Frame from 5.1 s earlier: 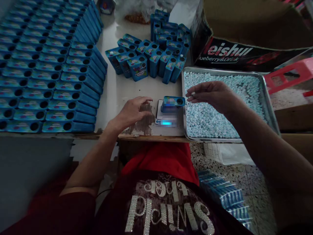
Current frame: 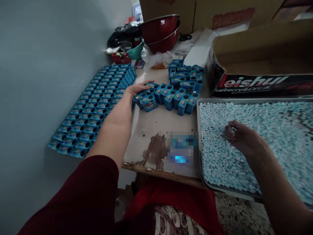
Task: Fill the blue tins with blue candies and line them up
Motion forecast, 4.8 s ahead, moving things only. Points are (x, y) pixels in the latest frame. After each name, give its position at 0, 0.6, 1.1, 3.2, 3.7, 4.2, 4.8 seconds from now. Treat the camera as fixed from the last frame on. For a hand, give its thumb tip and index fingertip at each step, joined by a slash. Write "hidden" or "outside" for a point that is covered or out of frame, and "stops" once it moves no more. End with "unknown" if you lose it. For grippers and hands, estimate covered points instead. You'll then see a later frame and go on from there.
blue tin: (183, 142) (183, 142) (183, 142) (183, 142) (183, 142) (205, 135) (203, 131)
blue tin: (149, 102) (153, 109) (155, 116) (158, 124) stops
blue tin: (141, 99) (143, 108) (146, 117) (149, 125) stops
blue tin: hidden (149, 97) (151, 104) (154, 112) stops
blue tin: (152, 86) (150, 92) (149, 99) (154, 105) stops
handful of blue candies: (230, 132) (224, 135) (224, 136) (236, 129) hidden hidden hidden
left hand: (152, 87)/(153, 83) (149, 91)/(150, 92) (147, 98)/(149, 102) (156, 144)/(151, 136) (180, 143)/(173, 129) (198, 131)/(204, 124) (198, 130)/(202, 122)
right hand: (231, 123)/(229, 126) (219, 125)/(224, 128) (221, 127)/(224, 128) (237, 125)/(237, 128) unknown

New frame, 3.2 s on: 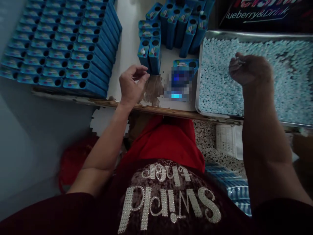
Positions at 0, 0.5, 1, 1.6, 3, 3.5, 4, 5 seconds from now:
blue tin: (184, 69) (184, 69) (209, 57) (205, 57) hidden hidden outside outside
blue tin: (155, 55) (155, 55) (155, 55) (155, 55) (155, 55) (158, 57) (173, 60) (182, 71)
left hand: (154, 74)/(147, 70) (178, 80)/(172, 62) (203, 54)/(210, 49) (202, 59)/(206, 51) unknown

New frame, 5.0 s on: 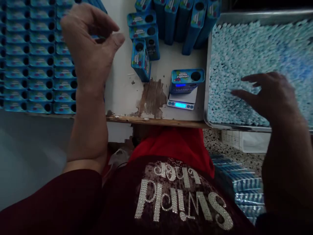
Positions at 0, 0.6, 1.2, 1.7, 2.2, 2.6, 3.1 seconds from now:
blue tin: (187, 79) (187, 79) (183, 80) (247, 55) (211, 49) (186, 80) (190, 80)
handful of blue candies: hidden hidden hidden (226, 79) (221, 75) (224, 78) (234, 88)
left hand: (124, 43)/(119, 34) (170, 87)/(167, 64) (183, 92)/(180, 74) (244, 52)/(253, 50) (205, 65)/(206, 45) (188, 90)/(183, 73) (164, 97)/(156, 74)
right hand: (230, 95)/(238, 83) (234, 88)/(237, 87) unknown

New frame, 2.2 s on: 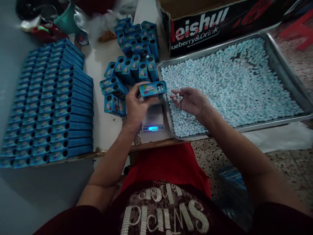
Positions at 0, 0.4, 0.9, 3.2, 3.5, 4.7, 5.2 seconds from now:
blue tin: (153, 89) (149, 109) (135, 116) (66, 33) (66, 40) (66, 63) (66, 63)
blue tin: (114, 105) (114, 105) (114, 105) (114, 105) (114, 105) (137, 109) (148, 110)
handful of blue candies: (177, 98) (177, 101) (186, 106) hidden hidden hidden hidden
left hand: (157, 97)/(151, 86) (155, 115)/(147, 104) (123, 130)/(113, 117) (68, 44)/(52, 21) unknown
right hand: (178, 91)/(175, 88) (170, 95)/(171, 94) (184, 103)/(178, 101) (173, 96)/(175, 94) (138, 90)/(144, 91) (143, 106)/(147, 103) (181, 105)/(181, 95)

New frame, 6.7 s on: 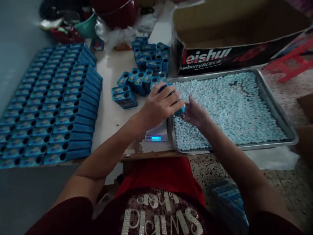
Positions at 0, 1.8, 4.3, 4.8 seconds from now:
blue tin: (175, 101) (155, 119) (93, 62) (88, 61)
blue tin: (125, 99) (125, 99) (157, 119) (157, 118)
left hand: (174, 102)/(182, 104) (142, 128)/(135, 114) (104, 63)/(93, 61) outside

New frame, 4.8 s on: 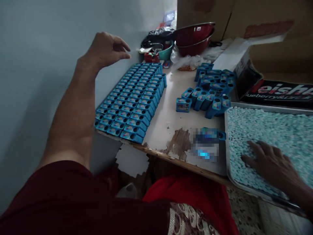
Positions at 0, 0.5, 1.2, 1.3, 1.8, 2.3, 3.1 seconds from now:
blue tin: (213, 135) (213, 135) (213, 135) (213, 135) (211, 136) (250, 125) (212, 139)
left hand: (135, 55)/(129, 52) (161, 133)/(168, 129) (174, 136)/(180, 128) (180, 136)/(185, 126) (205, 143)/(206, 129) (247, 133)/(259, 141) (209, 144)/(206, 133)

